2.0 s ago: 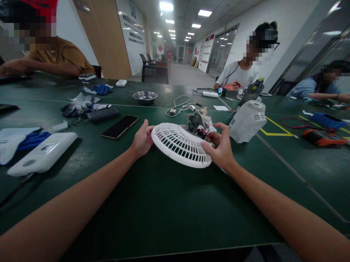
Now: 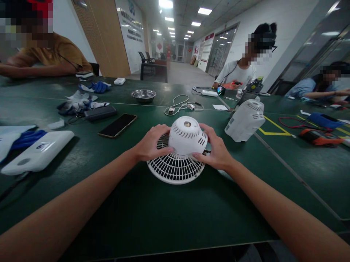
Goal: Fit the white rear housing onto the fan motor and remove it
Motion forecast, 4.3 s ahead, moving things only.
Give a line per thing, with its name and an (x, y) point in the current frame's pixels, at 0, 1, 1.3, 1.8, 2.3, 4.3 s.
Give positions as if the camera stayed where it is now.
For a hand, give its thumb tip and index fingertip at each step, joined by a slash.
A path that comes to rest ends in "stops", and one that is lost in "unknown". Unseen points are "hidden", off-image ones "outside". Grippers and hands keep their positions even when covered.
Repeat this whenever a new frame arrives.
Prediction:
white fan grille with motor: (176, 163) (176, 166) (176, 166) (177, 163) (181, 162) (182, 138)
left hand: (175, 150)/(177, 134) (177, 154)/(178, 139) (179, 155)/(179, 136) (176, 151)/(177, 133) (180, 159)/(177, 116) (167, 131)/(165, 133)

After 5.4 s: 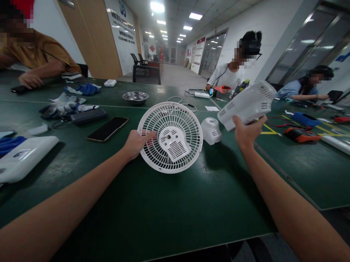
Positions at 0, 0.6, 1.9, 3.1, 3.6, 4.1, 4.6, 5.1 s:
white fan grille with motor: (170, 138) (170, 138) (171, 138) (169, 138) (173, 136) (169, 148) stops
white vented rear housing: hidden hidden (253, 105) (194, 126) (194, 126) (194, 126) (194, 126) (192, 121)
stack of white housings: (247, 106) (241, 114) (238, 122) stops
left hand: (156, 133)/(155, 134) (156, 133)/(154, 134) (156, 133)/(155, 134) (153, 130)/(151, 136) (154, 129)/(154, 135) (146, 124)/(152, 134) (155, 132)/(157, 135) (155, 132)/(157, 130)
right hand: (233, 118)/(254, 112) (232, 122)/(252, 115) (243, 119)/(265, 109) (188, 140)/(182, 140) (193, 138)/(191, 135) (187, 148)/(199, 133) (198, 138)/(205, 121) (206, 127)/(204, 122)

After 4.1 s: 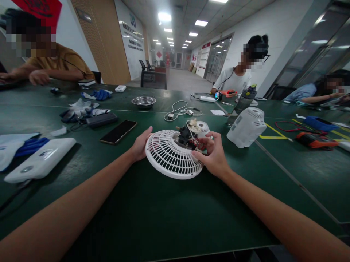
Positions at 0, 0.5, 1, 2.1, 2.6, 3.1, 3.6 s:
white fan grille with motor: (176, 151) (175, 153) (175, 153) (175, 170) (174, 170) (180, 172) (180, 172)
white vented rear housing: (203, 129) (203, 129) (201, 127) (183, 144) (183, 144) (185, 147) (184, 148)
left hand: (154, 128)/(160, 138) (162, 136)/(164, 138) (163, 135)/(164, 134) (175, 158)/(176, 140) (175, 162)/(177, 140) (178, 165)/(175, 126) (180, 168)/(180, 130)
right hand: (193, 152)/(205, 137) (204, 142)/(211, 126) (212, 131)/(210, 127) (188, 160)/(189, 132) (188, 162)/(189, 133) (195, 166)/(192, 132) (193, 167)/(189, 135)

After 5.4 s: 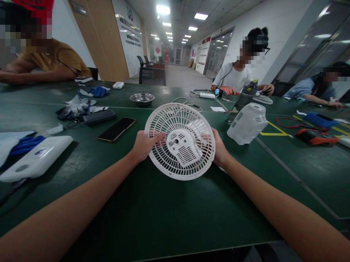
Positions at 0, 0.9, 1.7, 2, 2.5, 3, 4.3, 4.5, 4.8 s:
white fan grille with motor: (180, 141) (175, 138) (175, 137) (176, 138) (175, 138) (175, 138) (182, 136) (174, 146) (171, 150)
white vented rear housing: (202, 138) (217, 132) hidden hidden hidden hidden hidden hidden hidden
white vented rear housing: hidden hidden hidden hidden (259, 107) (210, 126) (203, 126) stops
stack of white housings: (248, 124) (244, 121) (233, 115) (248, 117) (242, 124) stops
left hand: (165, 134)/(163, 136) (161, 133)/(160, 134) (161, 133)/(160, 134) (162, 133)/(160, 134) (161, 133)/(160, 135) (161, 133)/(160, 134) (145, 120)/(157, 130) (145, 120)/(162, 129) (160, 133)/(165, 134)
right hand: (203, 135)/(207, 127) (234, 131)/(251, 126) (226, 125)/(243, 119) (241, 125)/(257, 120) (251, 119)/(269, 112) (208, 134)/(217, 124) (198, 141)/(209, 128) (190, 150)/(202, 132) (189, 153)/(193, 138)

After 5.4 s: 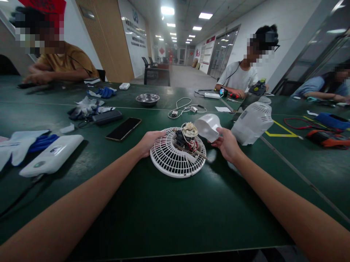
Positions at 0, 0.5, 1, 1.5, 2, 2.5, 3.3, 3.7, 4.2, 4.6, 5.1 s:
white fan grille with motor: (178, 151) (176, 157) (177, 164) (177, 165) (181, 168) (181, 168) (181, 168) (179, 154) (189, 133) (189, 139) (182, 136)
white vented rear housing: (208, 127) (187, 136) (186, 138) (186, 139) (189, 142) (187, 142) (189, 141) (191, 134) (202, 136) (212, 134) (222, 132)
left hand: (166, 133)/(168, 134) (168, 136)/(171, 127) (178, 152)/(179, 139) (179, 153)/(180, 139) (175, 147)/(179, 132) (183, 164)/(179, 119) (184, 158)/(179, 121) (162, 128)/(164, 125) (165, 128)/(169, 128) (173, 138)/(170, 140) (169, 136)/(165, 136)
right hand: (215, 128)/(216, 126) (193, 151)/(200, 127) (193, 154)/(195, 127) (192, 154)/(195, 126) (193, 162)/(199, 128) (197, 162)/(195, 128) (189, 164)/(197, 125) (195, 152)/(202, 124) (209, 135)/(198, 133) unknown

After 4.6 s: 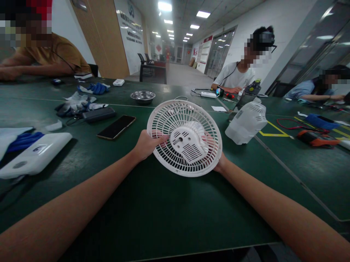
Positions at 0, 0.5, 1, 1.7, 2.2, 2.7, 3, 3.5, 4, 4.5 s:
white fan grille with motor: (184, 138) (178, 135) stops
white vented rear housing: (208, 133) (217, 131) (218, 132) hidden hidden hidden hidden hidden hidden hidden
white vented rear housing: hidden hidden hidden hidden hidden hidden hidden (262, 104) (200, 124) (201, 126)
stack of white housings: (246, 123) (246, 123) (246, 120) (237, 115) (245, 116) (254, 118) (253, 117) (245, 124) stops

